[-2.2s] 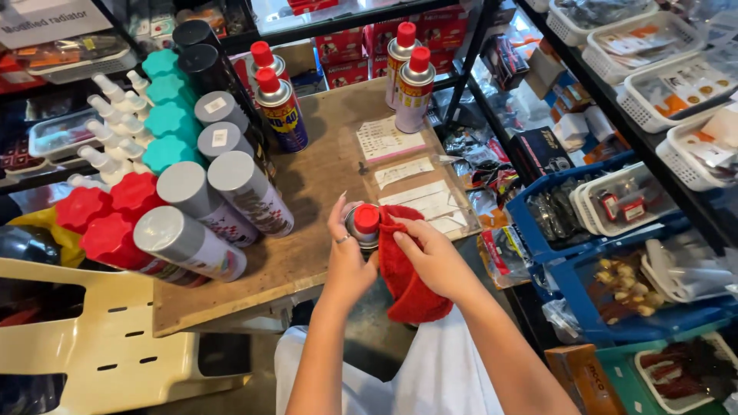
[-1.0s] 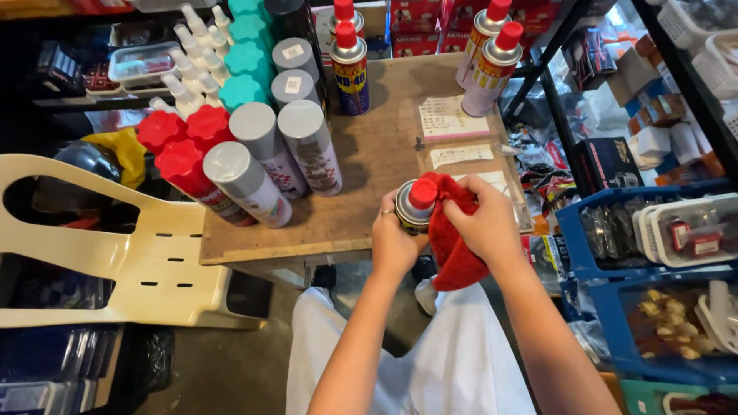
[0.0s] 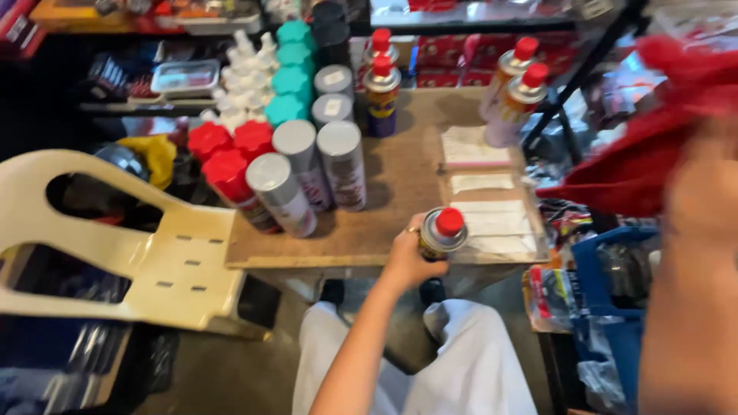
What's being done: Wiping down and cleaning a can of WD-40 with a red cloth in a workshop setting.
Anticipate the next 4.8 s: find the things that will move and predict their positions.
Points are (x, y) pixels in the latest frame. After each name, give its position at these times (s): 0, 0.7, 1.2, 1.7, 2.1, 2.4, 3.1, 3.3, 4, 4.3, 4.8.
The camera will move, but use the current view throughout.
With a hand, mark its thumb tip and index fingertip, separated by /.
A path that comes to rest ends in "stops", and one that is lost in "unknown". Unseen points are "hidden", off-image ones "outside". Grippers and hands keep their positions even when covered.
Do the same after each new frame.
WD-40 spray can with red cap: (442, 234) (430, 238) (431, 234) (432, 229) (429, 232) (432, 233) (433, 235) (434, 237) (426, 240) (424, 236) (427, 231)
red cloth: (640, 156) (490, 237) (462, 261) (549, 246) (452, 257) (445, 271) (463, 271) (468, 277) (440, 282) stops
left hand: (446, 264)/(438, 219) (441, 263)/(427, 221) (443, 262)/(428, 217) (442, 256)/(429, 215) (440, 262)/(424, 209) (440, 264)/(416, 200) (438, 264)/(410, 196) (439, 267)/(415, 196) (436, 267)/(429, 225) (440, 265)/(425, 225) (442, 260)/(424, 222)
right hand: (692, 120)/(708, 101) (513, 199)/(508, 204) (473, 213)/(473, 211) (578, 182)/(575, 179) (462, 221)/(470, 211) (457, 226)/(458, 214) (459, 222)/(462, 202) (453, 224)/(459, 217) (447, 246)/(452, 222) (451, 245)/(451, 225) (458, 250)/(452, 230)

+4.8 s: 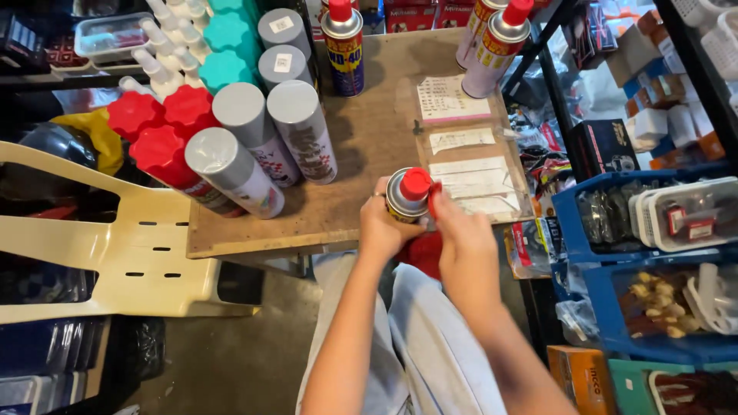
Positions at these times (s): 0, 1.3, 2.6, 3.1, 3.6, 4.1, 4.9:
WD-40 spray can with red cap: (408, 196) (401, 199) (399, 193) (399, 190) (399, 191) (397, 189) (391, 189)
left hand: (426, 227)/(404, 186) (412, 231)/(404, 188) (426, 206)/(392, 180) (420, 211)/(388, 178) (419, 213)/(386, 183) (418, 212)/(387, 186) (417, 216)/(403, 204)
right hand: (442, 216)/(434, 195) (430, 198)/(425, 184) (429, 204)/(426, 183) (435, 206)/(427, 181) stops

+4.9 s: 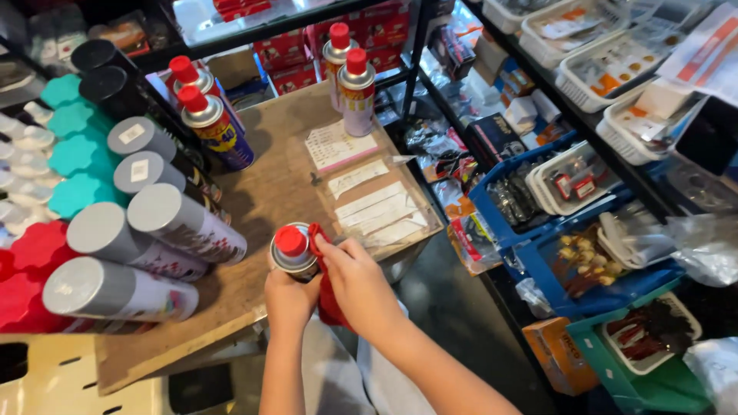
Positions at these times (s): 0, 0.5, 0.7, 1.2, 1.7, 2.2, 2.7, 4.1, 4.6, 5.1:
WD-40 spray can with red cap: (295, 252) (296, 254) (299, 254) (304, 256) (302, 259) (305, 254) (306, 253) (309, 250) (311, 251) (308, 243)
red cloth: (329, 297) (328, 306) (330, 307) (334, 312) (328, 311) (328, 306) (335, 303) (346, 286) (350, 317) (336, 291)
left hand: (326, 270)/(312, 262) (328, 264)/(312, 255) (328, 265)/(315, 256) (331, 273)/(309, 257) (327, 274)/(304, 258) (329, 272)/(297, 256) (328, 274)/(297, 253) (334, 279)/(303, 251) (335, 277)/(307, 251) (332, 269)/(294, 236)

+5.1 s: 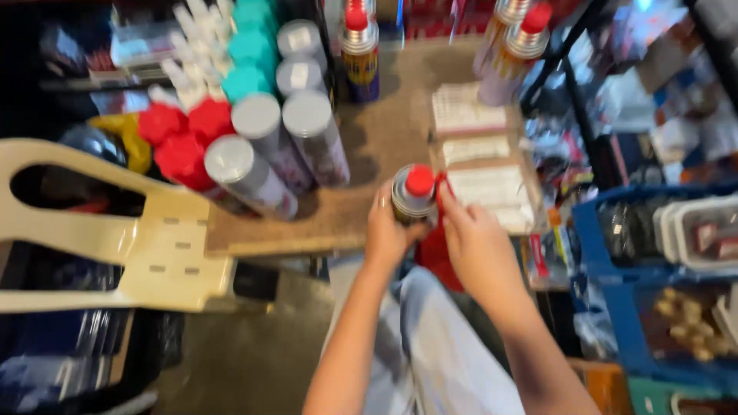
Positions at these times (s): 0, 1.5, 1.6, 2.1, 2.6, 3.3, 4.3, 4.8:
red cloth: (435, 250) (439, 257) (446, 259) (443, 244) (439, 248) (430, 262) (465, 251) (439, 234)
left hand: (428, 228)/(401, 185) (434, 217)/(395, 182) stops
right hand: (448, 224)/(440, 191) (440, 203)/(436, 185) (441, 190)/(435, 176) (457, 206)/(455, 193) (438, 191)/(433, 178) (431, 206)/(429, 188) (502, 197)/(498, 189) (439, 223)/(435, 207)

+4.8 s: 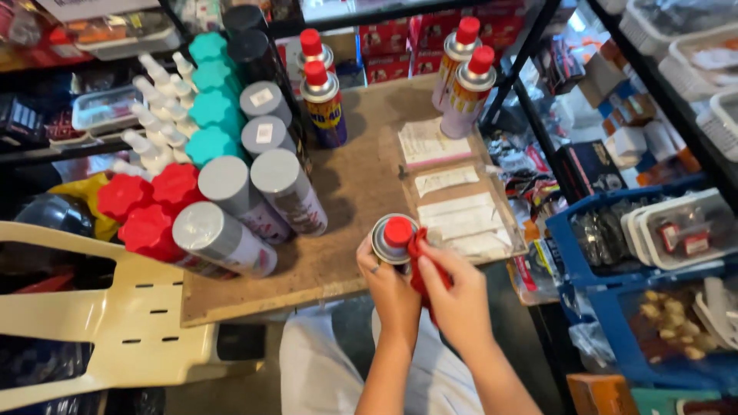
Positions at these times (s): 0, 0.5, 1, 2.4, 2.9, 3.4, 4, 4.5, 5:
WD-40 spray can with red cap: (395, 242) (388, 241) (391, 238) (390, 231) (388, 225) (393, 231) (391, 237) (390, 234) (395, 239)
red cloth: (424, 271) (416, 269) (424, 301) (414, 300) (417, 303) (433, 278) (458, 278) (423, 284) (452, 259)
left hand: (414, 250)/(376, 234) (415, 257)/(372, 231) (414, 252)/(375, 230) (411, 246)/(380, 230) (408, 254)/(373, 228) (408, 259)/(378, 228) (418, 264)/(353, 217) (413, 255)/(373, 222) (409, 272)/(392, 224)
right hand: (424, 260)/(418, 244) (411, 248)/(407, 215) (416, 237)/(407, 213) (416, 275)/(411, 242) (420, 252)/(409, 227) (414, 215)/(400, 206) (481, 229)/(482, 216) (413, 235)/(414, 230) (407, 220)/(401, 212)

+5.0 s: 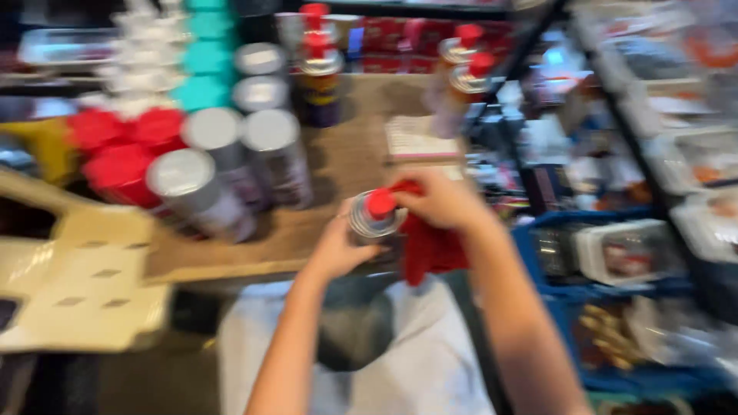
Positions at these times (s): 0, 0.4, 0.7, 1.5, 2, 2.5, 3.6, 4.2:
WD-40 spray can with red cap: (376, 217) (386, 223) (388, 221) (405, 243) (400, 249) (399, 249) (378, 224) (375, 218)
red cloth: (429, 242) (425, 238) (427, 202) (450, 249) (435, 262) (441, 260) (400, 264) (379, 298)
left hand: (385, 250)/(375, 202) (382, 260)/(395, 217) (389, 256)/(397, 207) (402, 263)/(409, 219) (396, 268)/(408, 230) (398, 266)/(407, 220) (385, 257)/(395, 225) (391, 240)/(380, 199)
right hand: (391, 198)/(386, 190) (375, 199)/(368, 196) (401, 143)/(386, 144) (403, 242)/(396, 218) (388, 246)/(383, 213) (389, 239)/(393, 215) (382, 194)/(395, 204) (417, 258)/(417, 278)

